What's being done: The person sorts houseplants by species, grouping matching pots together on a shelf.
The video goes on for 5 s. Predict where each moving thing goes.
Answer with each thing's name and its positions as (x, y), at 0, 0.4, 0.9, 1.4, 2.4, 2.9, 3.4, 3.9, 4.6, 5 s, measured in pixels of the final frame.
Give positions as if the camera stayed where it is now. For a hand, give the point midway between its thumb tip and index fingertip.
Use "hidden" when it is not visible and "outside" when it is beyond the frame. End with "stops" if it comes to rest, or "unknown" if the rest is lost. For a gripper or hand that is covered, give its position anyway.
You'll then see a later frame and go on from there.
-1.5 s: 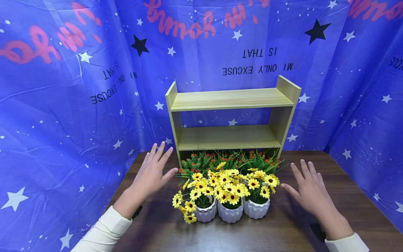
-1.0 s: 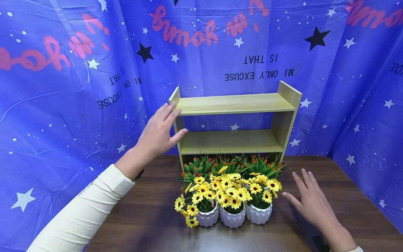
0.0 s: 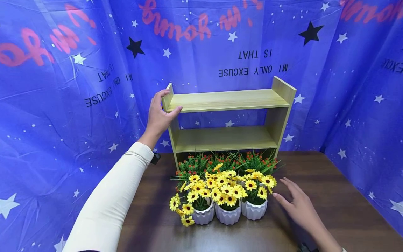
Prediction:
yellow daisies in white ribbed pot: (256, 197) (256, 197) (256, 197) (256, 197) (256, 193) (254, 193) (261, 184) (271, 156) (279, 103) (274, 90)
right hand: (278, 188) (273, 195) (261, 202) (259, 202) (260, 199) (259, 198) (266, 190) (275, 163) (280, 111) (275, 98)

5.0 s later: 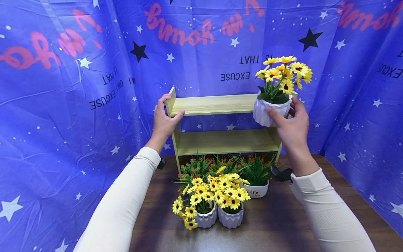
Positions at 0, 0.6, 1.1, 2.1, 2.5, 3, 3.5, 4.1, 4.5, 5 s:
yellow daisies in white ribbed pot: (276, 93) (267, 83) (264, 79) stops
right hand: (277, 101) (268, 91) (266, 87) (273, 89) (279, 124) (268, 164) (257, 185) (239, 202) (236, 207) (234, 208)

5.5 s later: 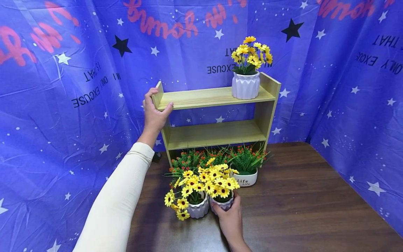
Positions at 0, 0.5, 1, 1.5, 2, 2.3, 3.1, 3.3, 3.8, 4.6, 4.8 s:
yellow daisies in white ribbed pot: (221, 191) (221, 191) (221, 189) (224, 186) (228, 179) (231, 169) (239, 129) (238, 118) (228, 85) (217, 77) (216, 76)
right hand: (224, 198) (223, 197) (224, 198) (227, 197) (230, 190) (233, 180) (241, 140) (240, 127) (230, 96) (220, 85) (219, 84)

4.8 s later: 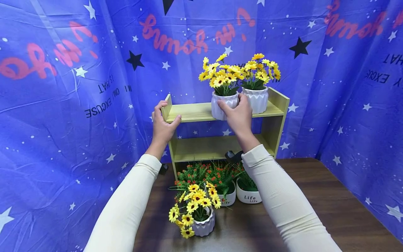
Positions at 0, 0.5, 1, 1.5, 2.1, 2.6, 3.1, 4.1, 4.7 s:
right hand: (227, 97) (226, 96) (225, 94) (229, 95) (237, 127) (235, 158) (233, 179) (216, 206) (205, 219)

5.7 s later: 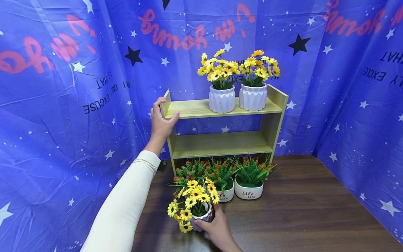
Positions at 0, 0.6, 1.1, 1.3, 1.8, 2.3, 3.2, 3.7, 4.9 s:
yellow daisies in white ribbed pot: (196, 206) (195, 202) (197, 188) (200, 182) (203, 160) (205, 125) (190, 100) (187, 94) (184, 90)
right hand: (202, 212) (201, 208) (201, 195) (204, 189) (208, 167) (209, 133) (197, 104) (194, 99) (190, 93)

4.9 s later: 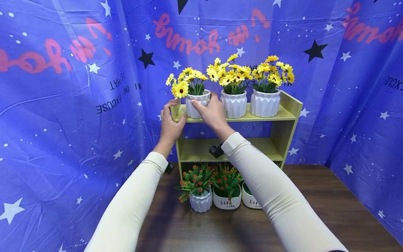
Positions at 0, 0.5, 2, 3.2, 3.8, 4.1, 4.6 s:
red-flowered grass in white oval Life pot: (251, 193) (251, 193) (251, 193) (266, 186) (287, 175) (275, 155) (260, 143)
right hand: (201, 96) (230, 130) (280, 189) (266, 191) (282, 178) (277, 157) (267, 146)

